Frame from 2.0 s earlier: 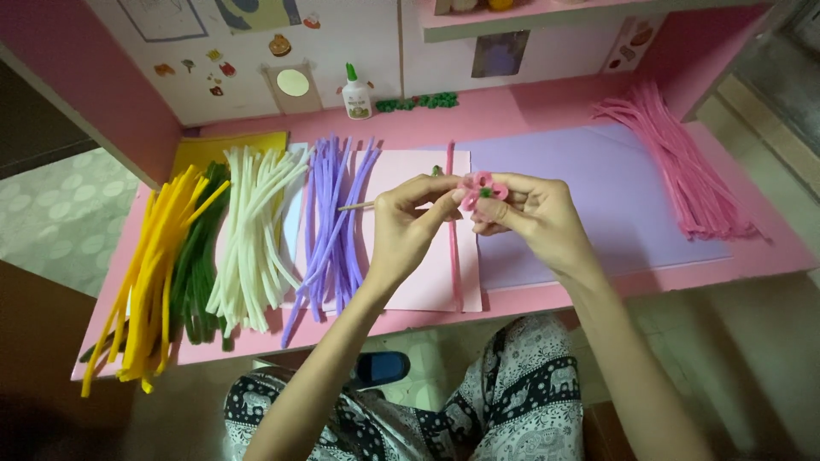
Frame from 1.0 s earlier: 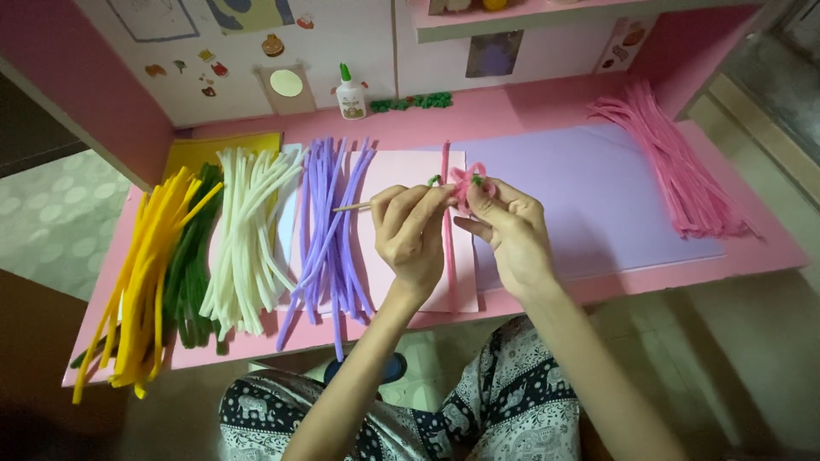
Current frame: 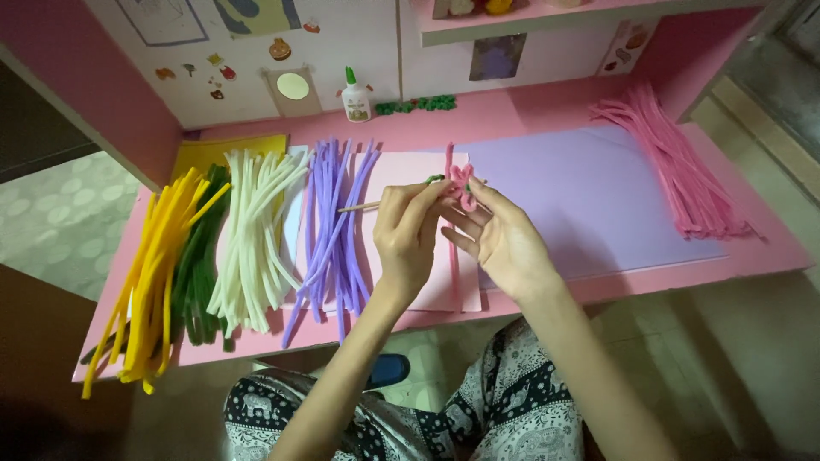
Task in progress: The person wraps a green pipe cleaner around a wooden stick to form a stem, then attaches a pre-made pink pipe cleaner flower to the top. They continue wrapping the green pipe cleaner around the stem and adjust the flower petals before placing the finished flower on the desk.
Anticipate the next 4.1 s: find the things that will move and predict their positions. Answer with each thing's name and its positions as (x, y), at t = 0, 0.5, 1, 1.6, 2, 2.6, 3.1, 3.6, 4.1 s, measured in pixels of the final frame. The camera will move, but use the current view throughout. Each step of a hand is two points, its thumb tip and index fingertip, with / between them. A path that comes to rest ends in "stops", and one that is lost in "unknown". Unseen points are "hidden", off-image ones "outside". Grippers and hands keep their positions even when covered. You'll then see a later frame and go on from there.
pink pipe cleaner flower with green stem: (463, 187) (457, 202) (454, 202) (459, 200) (461, 188) (458, 194) (457, 198) (455, 198) (462, 197)
left hand: (441, 191)/(446, 182) (433, 195)/(442, 196) (440, 192)/(440, 189) (446, 196)/(443, 197) (460, 203)/(452, 185) (436, 190)/(443, 196) (450, 213)/(440, 195) (443, 199)/(444, 195) (457, 209)/(451, 201)
right hand: (470, 173)/(463, 183) (466, 193)/(454, 201) (455, 194)/(451, 192) (466, 187)/(463, 193) (469, 176)/(466, 191) (463, 191)/(461, 199) (465, 193)/(462, 196) stops

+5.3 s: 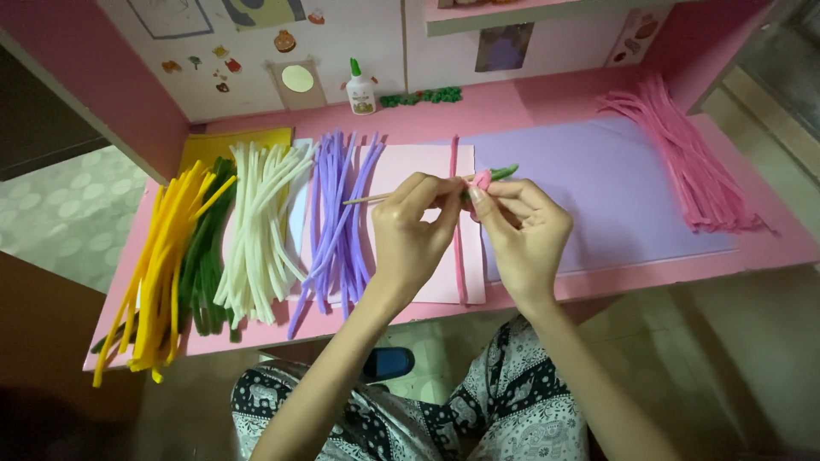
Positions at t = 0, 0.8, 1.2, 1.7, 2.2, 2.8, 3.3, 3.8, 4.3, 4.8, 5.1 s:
pink pipe cleaner flower with green stem: (478, 186) (481, 181) (479, 191) (478, 205) (488, 193) (479, 201) (494, 193) (491, 197) (499, 190) (488, 201) (500, 192)
left hand: (457, 187)/(462, 189) (464, 192)/(458, 191) (463, 189)/(463, 193) (464, 203)/(467, 206) (467, 209)/(466, 192) (470, 202)/(461, 217) (477, 203)/(486, 195) (470, 203)/(473, 193) (485, 205)/(478, 198) (471, 209)/(467, 219) (480, 202)/(474, 209)
right hand: (473, 189)/(479, 189) (489, 182)/(488, 168) (479, 195)/(479, 172) (474, 205)/(473, 187) (496, 188)/(490, 170) (483, 207)/(482, 189) (490, 203)/(490, 185) (491, 200)/(502, 185) (491, 189)/(495, 177) (493, 206)/(486, 188) (496, 195)/(504, 173)

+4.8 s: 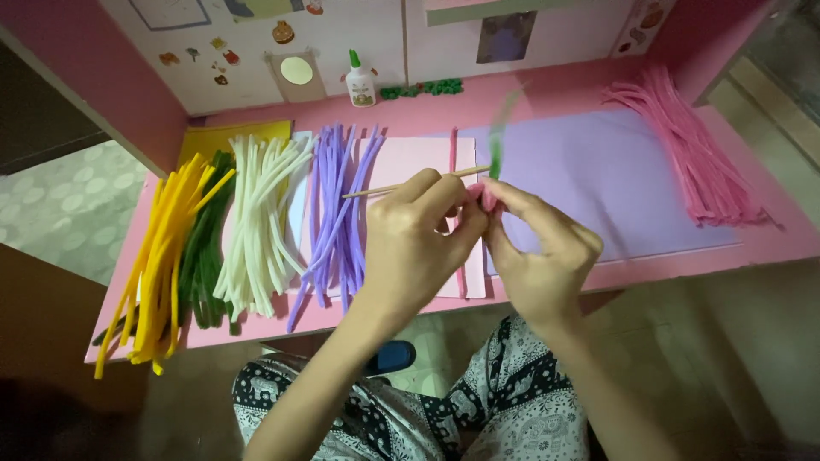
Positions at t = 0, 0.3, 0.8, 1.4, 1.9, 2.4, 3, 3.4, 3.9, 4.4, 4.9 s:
pink pipe cleaner flower with green stem: (486, 193) (498, 184) (481, 184) (498, 185) (490, 202) (478, 195) (501, 151) (495, 144) (493, 159) (481, 181) (485, 167)
left hand: (469, 201)/(464, 212) (477, 194)/(471, 201) (456, 185)/(456, 178) (490, 214)/(486, 190) (470, 198)/(483, 196) (463, 195)/(464, 185) (478, 157)/(480, 164) (475, 159)/(480, 140) (482, 168)/(490, 152) (482, 184)/(479, 181) (472, 161)/(474, 152)
right hand: (491, 199)/(484, 180) (494, 187)/(502, 164) (482, 184)/(485, 177) (505, 183)/(492, 177) (495, 192)/(480, 204) (496, 184)/(467, 185) (497, 174)/(474, 149) (505, 149)/(487, 160) (499, 158)/(503, 189) (494, 175)/(488, 211) (501, 167)/(489, 192)

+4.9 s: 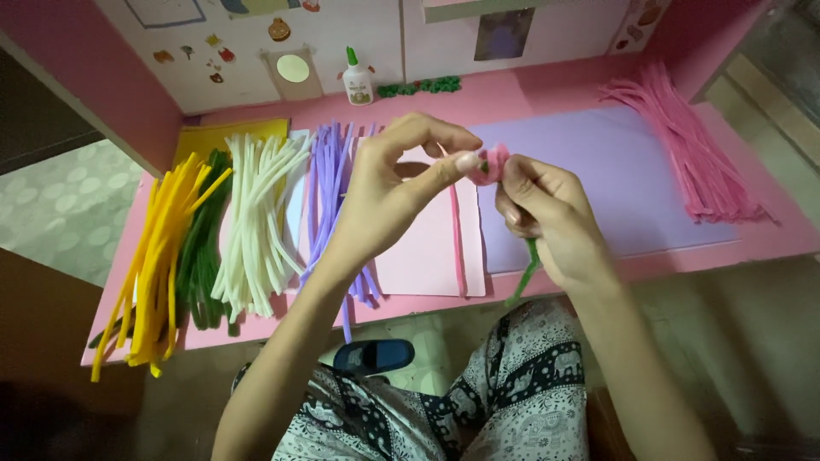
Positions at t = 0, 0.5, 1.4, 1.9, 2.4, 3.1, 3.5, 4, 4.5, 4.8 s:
pink pipe cleaner flower with green stem: (488, 165) (507, 146) (514, 188) (511, 178) (490, 202) (493, 185) (494, 181) (485, 186) (465, 181) (467, 177)
left hand: (476, 159)/(478, 150) (485, 159)/(481, 159) (488, 182)/(490, 179) (487, 187)/(479, 176) (481, 216)/(503, 196) (485, 193)/(484, 176) (488, 192)/(472, 146) (493, 187)/(488, 171) (468, 179)/(472, 169) (459, 173)/(472, 161)
right hand: (504, 165)/(491, 190) (504, 167)/(515, 170) (511, 195)/(515, 201) (508, 194)/(490, 179) (502, 205)/(464, 203) (490, 193)/(480, 176) (500, 186)/(487, 167) (491, 185)/(483, 160) (473, 171)/(461, 196) (477, 175)/(462, 199)

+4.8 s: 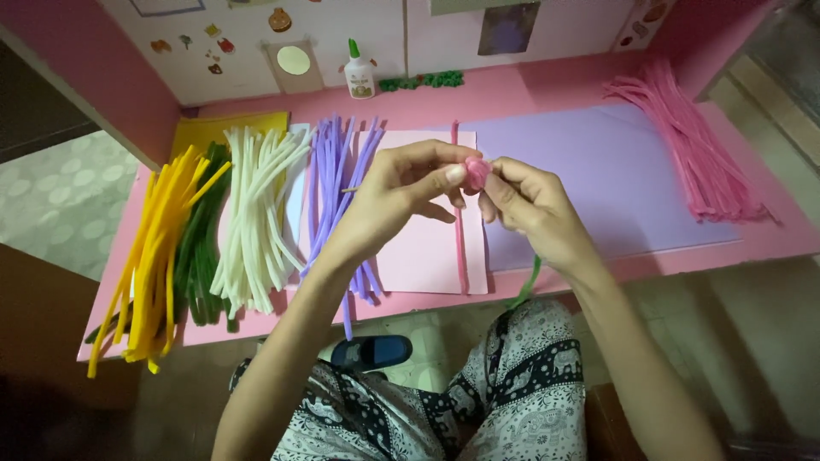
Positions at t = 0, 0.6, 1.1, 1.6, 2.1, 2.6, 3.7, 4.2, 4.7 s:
pink pipe cleaner flower with green stem: (474, 174) (470, 182) (470, 179) (472, 173) (479, 165) (478, 171) (426, 190) (463, 177) (460, 190)
left hand: (466, 171)/(479, 158) (475, 177)/(473, 173) (476, 180)/(471, 160) (480, 179)/(475, 150) (477, 161)/(473, 146) (477, 169)/(473, 165) (432, 192)/(422, 190) (423, 172)/(432, 155) (458, 199)/(461, 175)
right hand: (483, 172)/(468, 196) (476, 180)/(461, 201) (473, 170)/(464, 175) (484, 171)/(482, 160) (475, 176)/(481, 152) (471, 178)/(474, 158) (436, 195)/(433, 192) (482, 179)/(464, 169) (470, 198)/(475, 172)

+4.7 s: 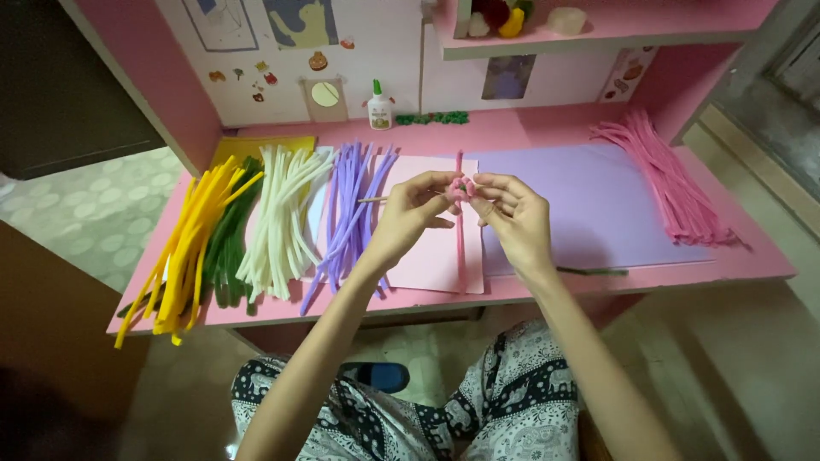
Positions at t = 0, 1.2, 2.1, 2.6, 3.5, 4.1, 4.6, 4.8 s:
pink pipe cleaner flower with green stem: (461, 190) (484, 216) (490, 207) (496, 211) (498, 200) (497, 189) (486, 180) (487, 184)
left hand: (459, 194)/(462, 177) (475, 219)/(468, 209) (487, 219)/(474, 216) (490, 213)/(477, 223) (482, 196)/(481, 200) (478, 183)/(483, 191) (482, 176)/(475, 188) (471, 184)/(473, 195)
right hand: (469, 196)/(475, 176) (488, 212)/(477, 221) (492, 217)/(484, 205) (491, 223)/(488, 203) (487, 203)/(507, 196) (490, 197)/(496, 186) (486, 186)/(480, 180) (484, 193)/(482, 180)

